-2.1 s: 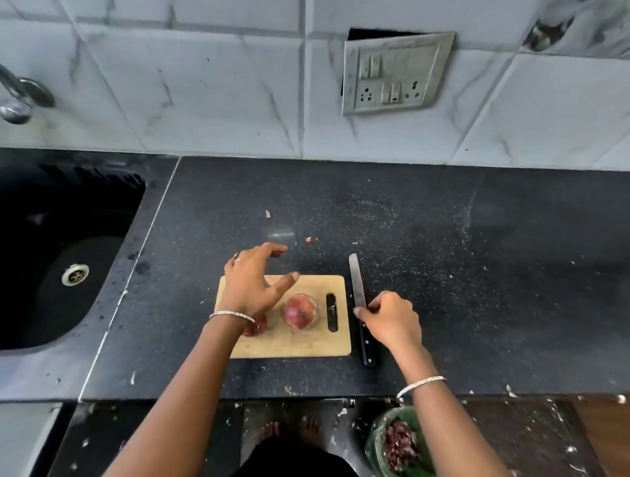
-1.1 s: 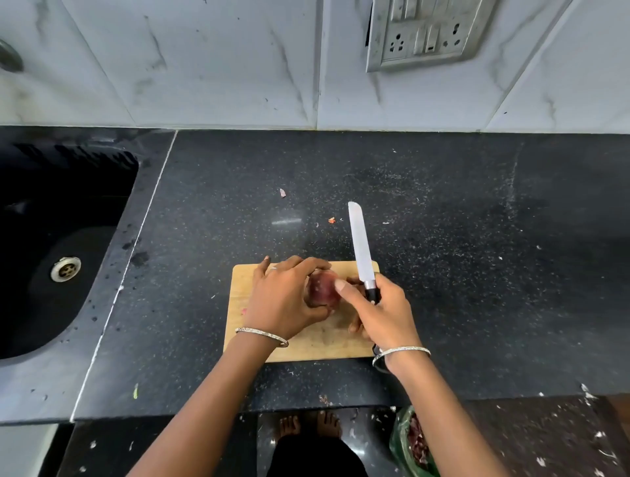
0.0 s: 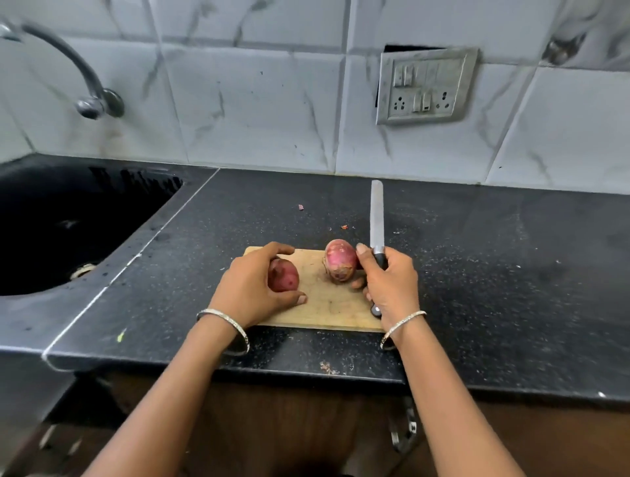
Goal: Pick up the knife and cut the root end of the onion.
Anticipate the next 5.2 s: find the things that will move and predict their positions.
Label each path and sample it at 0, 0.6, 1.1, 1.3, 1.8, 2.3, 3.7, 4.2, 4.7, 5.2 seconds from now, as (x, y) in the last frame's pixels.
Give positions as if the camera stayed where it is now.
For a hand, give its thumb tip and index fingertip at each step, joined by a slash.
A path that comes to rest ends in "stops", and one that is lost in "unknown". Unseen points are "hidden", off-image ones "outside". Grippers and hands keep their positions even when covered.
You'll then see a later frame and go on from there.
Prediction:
black-handled knife: (378, 249) (381, 249) (391, 256) (378, 275) (363, 289) (362, 283) (381, 296) (368, 255) (394, 259) (374, 260)
red onion: (340, 260) (342, 265) (332, 263) (331, 265) (332, 267) (332, 265) (332, 269) (326, 270) (318, 273) (326, 273)
small red pomegranate: (282, 276) (254, 263) stops
left hand: (308, 302)/(294, 253) (307, 264)/(276, 222) (348, 276)/(330, 244) (346, 277)/(334, 246) (346, 276)/(341, 244) (346, 275)/(343, 244) (347, 278)/(342, 248) (341, 279)/(331, 250) (334, 285)/(329, 254) (331, 271)/(335, 245)
right hand: (360, 244)/(363, 264) (363, 245)/(362, 257) (390, 251)/(381, 252) (377, 280)/(375, 246) (364, 296)/(361, 255) (365, 297)/(362, 256) (382, 297)/(380, 265) (341, 261)/(352, 256) (368, 254)/(378, 251) (354, 271)/(355, 255)

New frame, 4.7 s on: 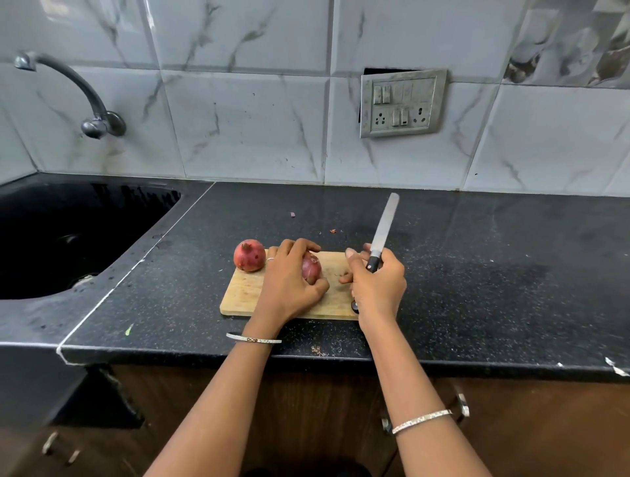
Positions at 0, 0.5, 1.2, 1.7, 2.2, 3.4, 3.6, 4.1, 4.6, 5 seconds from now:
black-handled knife: (376, 254) (358, 255) (348, 257) (320, 280) (319, 274) (319, 265) (325, 281) (326, 284) (330, 287) (325, 282)
left hand: (323, 279)/(318, 252) (320, 267)/(323, 243) (310, 272)/(308, 244) (310, 271)/(300, 246) (312, 271)/(301, 245) stops
right hand: (353, 251)/(362, 248) (341, 267)/(341, 252) (351, 256)/(355, 228) (322, 287)/(327, 253) (320, 284)/(320, 248) (324, 271)/(322, 244) (330, 284)/(328, 255) (331, 291)/(327, 260) (333, 296)/(330, 264) (329, 291)/(327, 257)

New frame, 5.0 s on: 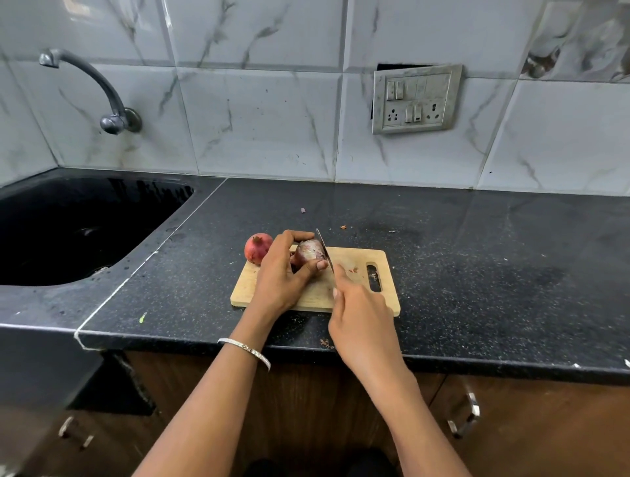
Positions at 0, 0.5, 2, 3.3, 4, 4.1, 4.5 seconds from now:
left hand: (325, 261)/(312, 237) (323, 262)/(309, 240) (323, 274)/(301, 244) (316, 273)/(300, 243) (318, 273)/(299, 244) (314, 273)/(297, 244) (310, 273)/(296, 245)
right hand: (339, 284)/(337, 251) (338, 292)/(337, 252) (326, 263)/(326, 233) (324, 261)/(320, 234) (323, 266)/(317, 241) (322, 261)/(320, 233) (320, 262)/(319, 234)

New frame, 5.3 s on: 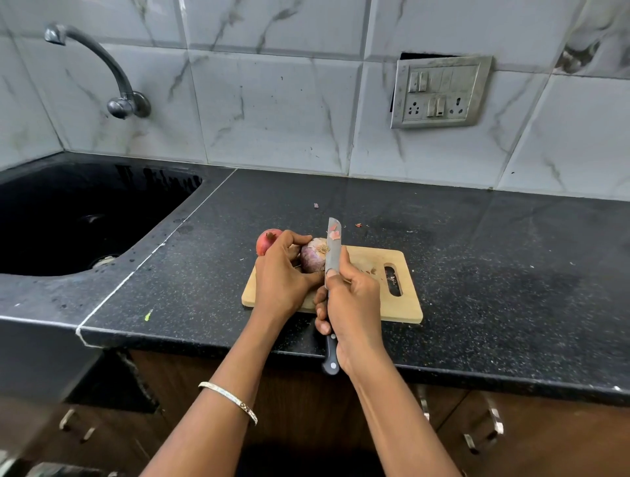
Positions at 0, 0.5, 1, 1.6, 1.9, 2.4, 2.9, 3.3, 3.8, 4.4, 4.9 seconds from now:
black-handled knife: (332, 289) (334, 288) (333, 287) (335, 272) (334, 285) (333, 273) (332, 272) (339, 275) (342, 261) (350, 264) (396, 253)
left hand: (324, 275)/(310, 245) (325, 275)/(311, 245) (325, 269)/(310, 244) (323, 273)/(312, 246) (327, 270)/(311, 247) (322, 273)/(311, 247) (320, 271)/(310, 249) (330, 271)/(311, 246) (340, 273)/(308, 240) (338, 276)/(314, 245) (335, 277)/(318, 238)
right hand: (332, 273)/(337, 241) (331, 271)/(336, 238) (330, 269)/(334, 238) (333, 260)/(339, 230) (334, 269)/(336, 237) (333, 263)/(338, 229) (332, 263)/(335, 229) (338, 258)/(345, 225) (341, 258)/(340, 240) (351, 259)/(352, 252) (393, 248)/(394, 242)

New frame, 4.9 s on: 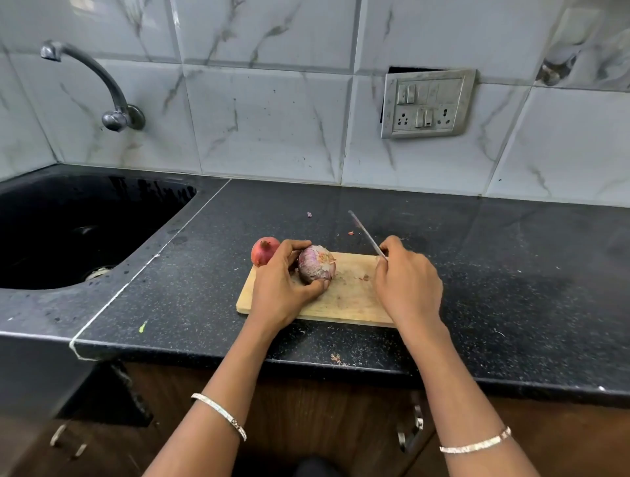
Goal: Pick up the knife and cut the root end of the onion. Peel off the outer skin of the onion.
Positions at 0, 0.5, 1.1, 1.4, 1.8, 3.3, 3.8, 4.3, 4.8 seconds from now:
black-handled knife: (387, 261) (391, 297) (404, 295) stops
red onion: (316, 265) (314, 270) (315, 271) (315, 271) (316, 272) (315, 268) (325, 218) stops
left hand: (328, 285)/(311, 247) (325, 291)/(308, 252) (326, 291)/(310, 251) (326, 293)/(308, 251) (327, 293)/(312, 254) (326, 285)/(311, 247) (336, 234)/(328, 201) (332, 238)/(332, 208) (332, 238)/(331, 209)
right hand: (384, 256)/(385, 250) (376, 282)/(378, 284) (389, 272)/(401, 278) (341, 254)/(341, 248) (324, 263)/(326, 253) (346, 253)/(338, 246) (331, 207)/(333, 204) (339, 210)/(337, 213) (350, 215)/(347, 220)

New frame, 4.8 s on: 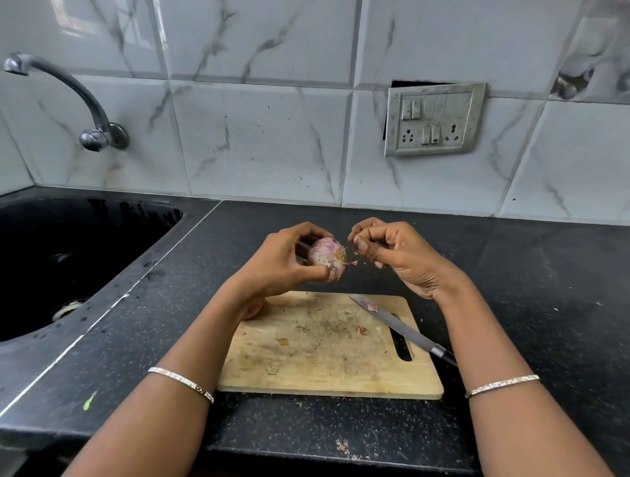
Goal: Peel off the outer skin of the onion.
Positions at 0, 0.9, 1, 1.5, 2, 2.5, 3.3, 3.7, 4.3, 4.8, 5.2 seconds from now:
red onion: (327, 256) (320, 257) (320, 257) (316, 255) (320, 262) (334, 299) (354, 269) (355, 266) (343, 274) stops
left hand: (334, 274)/(333, 239) (334, 279)/(325, 237) (333, 278)/(324, 236) (334, 275)/(319, 242) (334, 280)/(323, 243) (349, 319)/(338, 270) (365, 280)/(354, 240) (364, 281)/(351, 240) (365, 292)/(345, 248) (365, 290)/(345, 250) (361, 288)/(343, 249)
right hand: (355, 248)/(352, 254) (330, 255)/(336, 246) (333, 252)/(335, 249) (333, 250)/(333, 250) (346, 250)/(342, 253) (363, 271)/(362, 279) (357, 290)/(361, 251) (362, 283)/(361, 247) (363, 267)/(362, 259) (362, 265)/(360, 258) (369, 265)/(365, 264)

